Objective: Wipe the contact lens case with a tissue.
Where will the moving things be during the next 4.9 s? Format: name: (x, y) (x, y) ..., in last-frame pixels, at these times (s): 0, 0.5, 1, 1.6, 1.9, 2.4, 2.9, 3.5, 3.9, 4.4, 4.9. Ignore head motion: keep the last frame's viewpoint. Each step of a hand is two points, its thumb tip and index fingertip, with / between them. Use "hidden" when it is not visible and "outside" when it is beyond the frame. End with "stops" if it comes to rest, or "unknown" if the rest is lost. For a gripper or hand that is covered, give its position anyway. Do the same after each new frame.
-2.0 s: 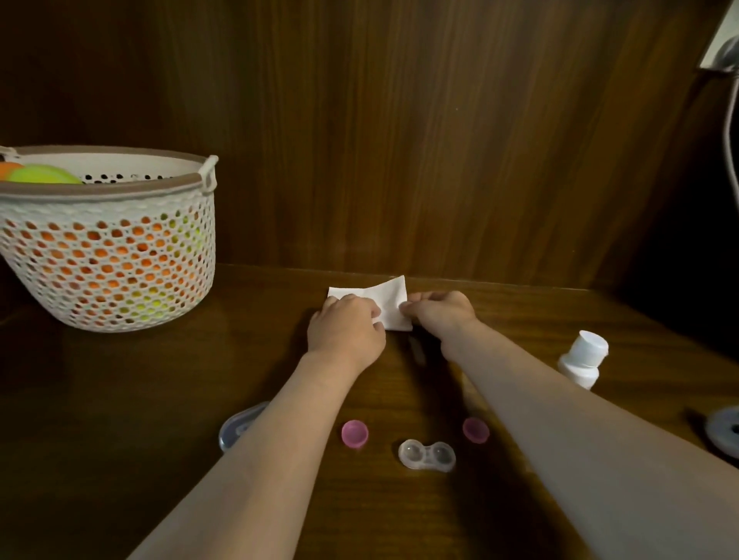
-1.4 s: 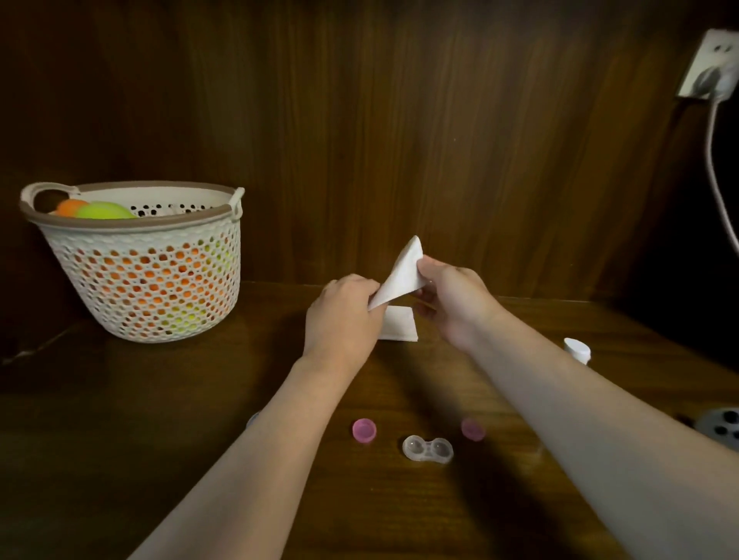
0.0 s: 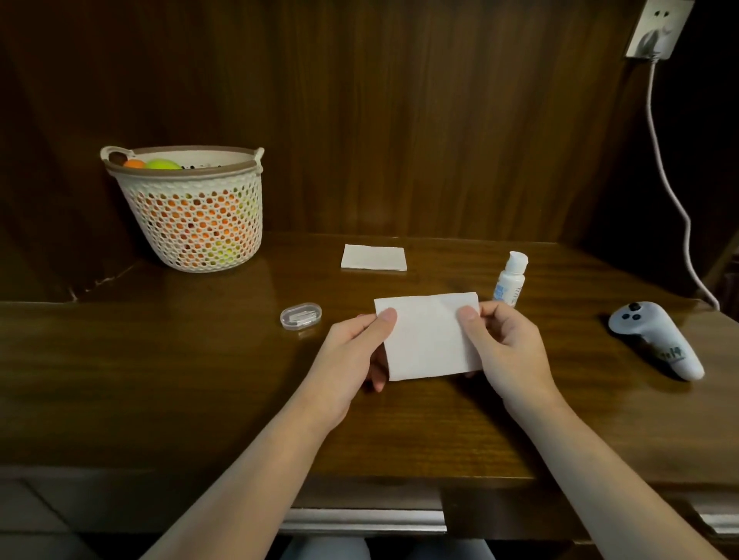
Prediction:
white paper tissue: (428, 336) (435, 343) (434, 352) (489, 338) (481, 361) (474, 350) (466, 348) (473, 314) (512, 363) (498, 376) (473, 338)
clear contact lens case: (408, 327) (408, 327) (408, 327) (408, 327) (408, 327) (408, 327) (408, 327) (408, 327) (408, 327) (408, 327) (426, 284)
left hand: (393, 309)/(405, 322) (388, 308)/(403, 326) (423, 332)/(414, 324) (463, 328)/(467, 313) (474, 345)/(472, 315) (475, 346)/(474, 318) (460, 323)/(476, 331) (427, 291)/(437, 283) (467, 288)/(483, 297) (428, 319)/(421, 282) (438, 284)/(438, 263)
right hand: (463, 306)/(464, 316) (458, 310)/(462, 316) (466, 312)/(462, 312) (487, 310)/(496, 314) (488, 325)/(465, 329) (483, 343)/(460, 339) (458, 358)/(456, 353) (508, 350)/(504, 359) (504, 308)/(502, 300) (506, 325)/(517, 316) (471, 285)/(486, 280)

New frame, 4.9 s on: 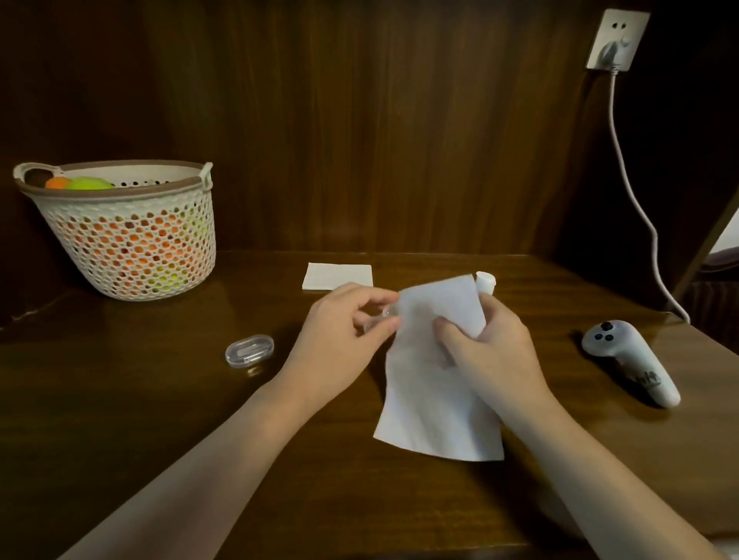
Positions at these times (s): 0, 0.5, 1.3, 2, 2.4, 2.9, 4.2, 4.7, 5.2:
white paper tissue: (436, 372) (355, 319) (350, 325) (334, 329) (332, 331) (330, 328) (347, 331) stops
clear contact lens case: (383, 314) (323, 285) (316, 273) hidden hidden hidden (323, 289) stops
left hand: (397, 314)/(397, 289) (342, 288)/(342, 272) (332, 279)/(343, 272) (335, 277)/(340, 265) (336, 276)/(341, 266) (334, 276)/(343, 264) (332, 276)/(349, 295) (328, 268)/(353, 294) (331, 270)/(349, 299)
right hand: (433, 312)/(449, 307) (354, 277)/(348, 281) (354, 275)/(340, 275) (346, 293)/(344, 280) (343, 294)/(341, 276) (346, 290)/(342, 276) (356, 284)/(348, 277) (352, 296)/(348, 294) (357, 299)/(351, 301)

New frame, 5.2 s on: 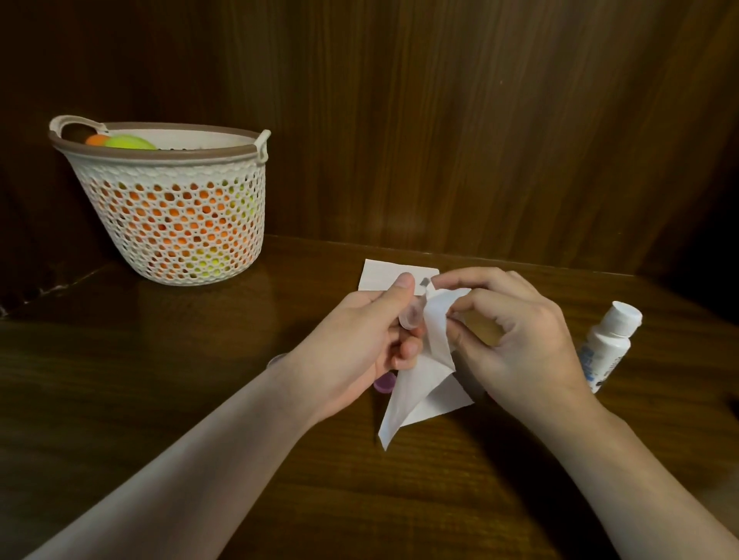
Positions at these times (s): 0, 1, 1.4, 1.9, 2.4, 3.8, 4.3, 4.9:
white paper tissue: (428, 367) (464, 329) (469, 332) (457, 381) (458, 375) (463, 376) (446, 386) (461, 373)
clear contact lens case: (411, 313) (417, 294) (422, 296) (431, 318) (436, 323) (432, 315) (435, 320) (448, 295)
left hand: (414, 278)/(439, 323) (411, 268)/(422, 264) (413, 267)/(421, 275) (432, 275)/(446, 308) (436, 301)/(438, 308) (435, 298)/(441, 318) (437, 296)/(442, 317) (433, 297)/(439, 293)
right hand: (446, 322)/(439, 324) (471, 303)/(478, 257) (473, 295)/(443, 286) (446, 321)/(443, 289) (440, 319)/(450, 298) (453, 304)/(455, 301) (453, 309)/(441, 284) (462, 308)/(445, 273)

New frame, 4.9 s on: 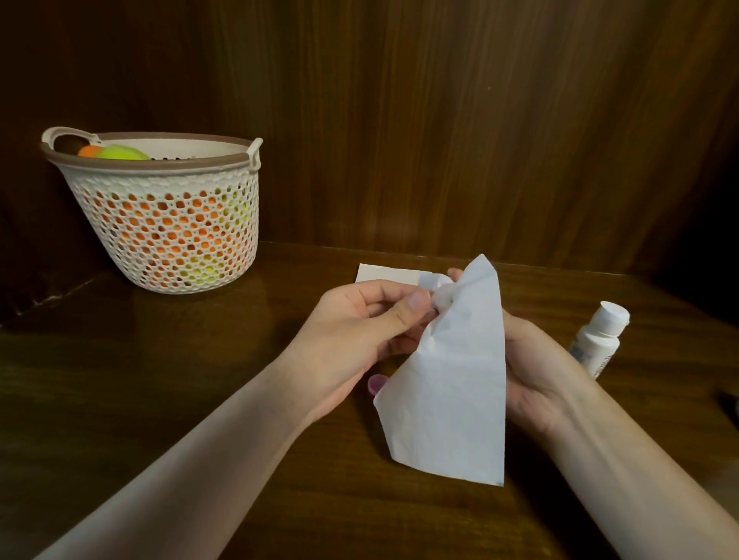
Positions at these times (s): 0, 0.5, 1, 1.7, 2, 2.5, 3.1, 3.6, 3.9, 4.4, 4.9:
white paper tissue: (453, 375) (435, 375) (475, 357) (434, 360) (406, 366) (407, 362) (406, 361) (437, 360) (416, 355) (428, 352) (470, 306)
clear contact lens case: (439, 299) (420, 284) (401, 268) (387, 283) (393, 284) (404, 286) (418, 289) (418, 289) (416, 289) stops
left hand: (424, 302)/(431, 297) (430, 309)/(407, 282) (408, 286)/(398, 252) (409, 287)/(385, 264) (419, 298)/(409, 282) (419, 297)/(409, 283) (407, 289)/(404, 277) (406, 286)/(410, 276) (407, 290)/(404, 277) (420, 299)/(414, 293) (399, 283)/(411, 292)
right hand: (452, 311)/(436, 277) (444, 316)/(425, 302) (472, 292)/(485, 270) (437, 302)/(439, 286) (445, 311)/(436, 283) (446, 304)/(439, 276) (447, 307)/(438, 279) (448, 295)/(427, 283) (449, 310)/(437, 274) (455, 303)/(443, 276) (490, 276)/(496, 253)

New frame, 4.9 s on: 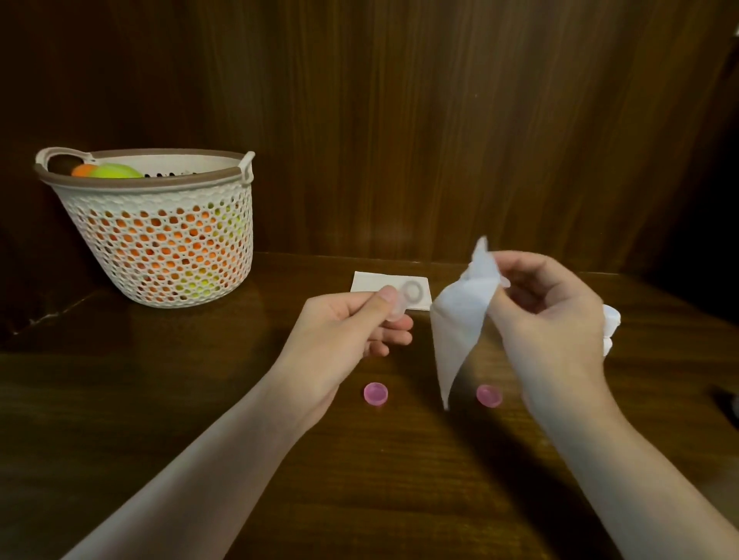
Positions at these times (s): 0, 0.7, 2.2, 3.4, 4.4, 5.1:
white paper tissue: (462, 312) (460, 351) (427, 301) (454, 296) (507, 298) (492, 315)
clear contact lens case: (403, 297) (431, 313) hidden (403, 287) (416, 318) (434, 370)
left hand: (391, 292)/(403, 300) (419, 300)/(442, 323) (416, 326)/(411, 290) (403, 297)/(420, 286) (425, 332)/(423, 324) (465, 383)/(454, 362)
right hand: (481, 281)/(485, 260) (457, 284)/(451, 278) (422, 307)/(422, 280) (445, 289)/(454, 261) (514, 257)/(531, 245) (501, 279)/(512, 267)

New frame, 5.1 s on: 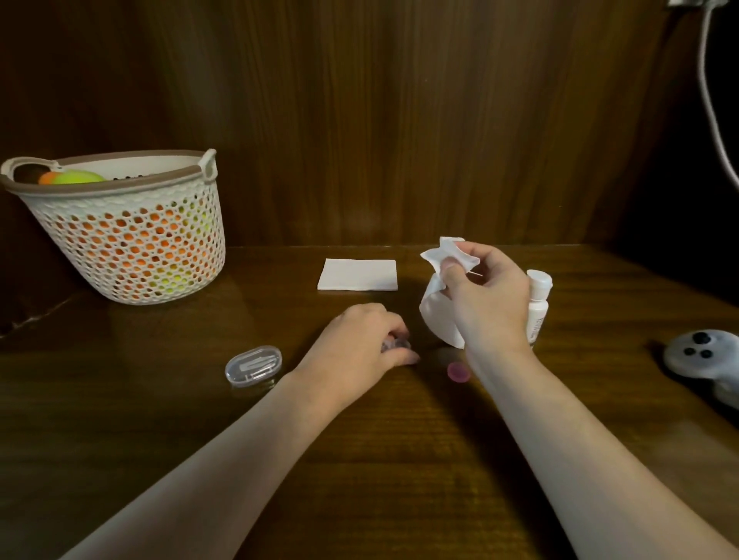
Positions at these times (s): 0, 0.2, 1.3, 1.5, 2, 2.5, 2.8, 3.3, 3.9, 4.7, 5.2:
white paper tissue: (442, 289) (439, 292) (390, 282) (384, 310) (384, 326) (375, 328) (371, 343) (368, 344) (374, 342) (370, 337) (379, 354)
pink lens case cap: hidden hidden (352, 303) (347, 296) hidden hidden hidden (353, 296) (350, 291) (342, 287) (338, 284)
left hand: (418, 352)/(410, 334) (412, 353)/(404, 306) (361, 313)/(365, 285) (358, 307)/(360, 279) (359, 312)/(365, 298) (357, 311)/(363, 286) (355, 324)/(367, 304) (355, 305)/(369, 283) (355, 297)/(363, 270) (341, 286)/(356, 269) (349, 291)/(346, 265)
right hand: (448, 255)/(457, 243) (445, 259)/(454, 246) (378, 293)/(369, 286) (377, 296)/(357, 295) (363, 302)/(364, 292) (360, 301)/(368, 302) (352, 313)/(356, 304) (358, 307)/(357, 311) (371, 320)/(362, 307) (365, 283)/(370, 288) (375, 279)/(382, 269)

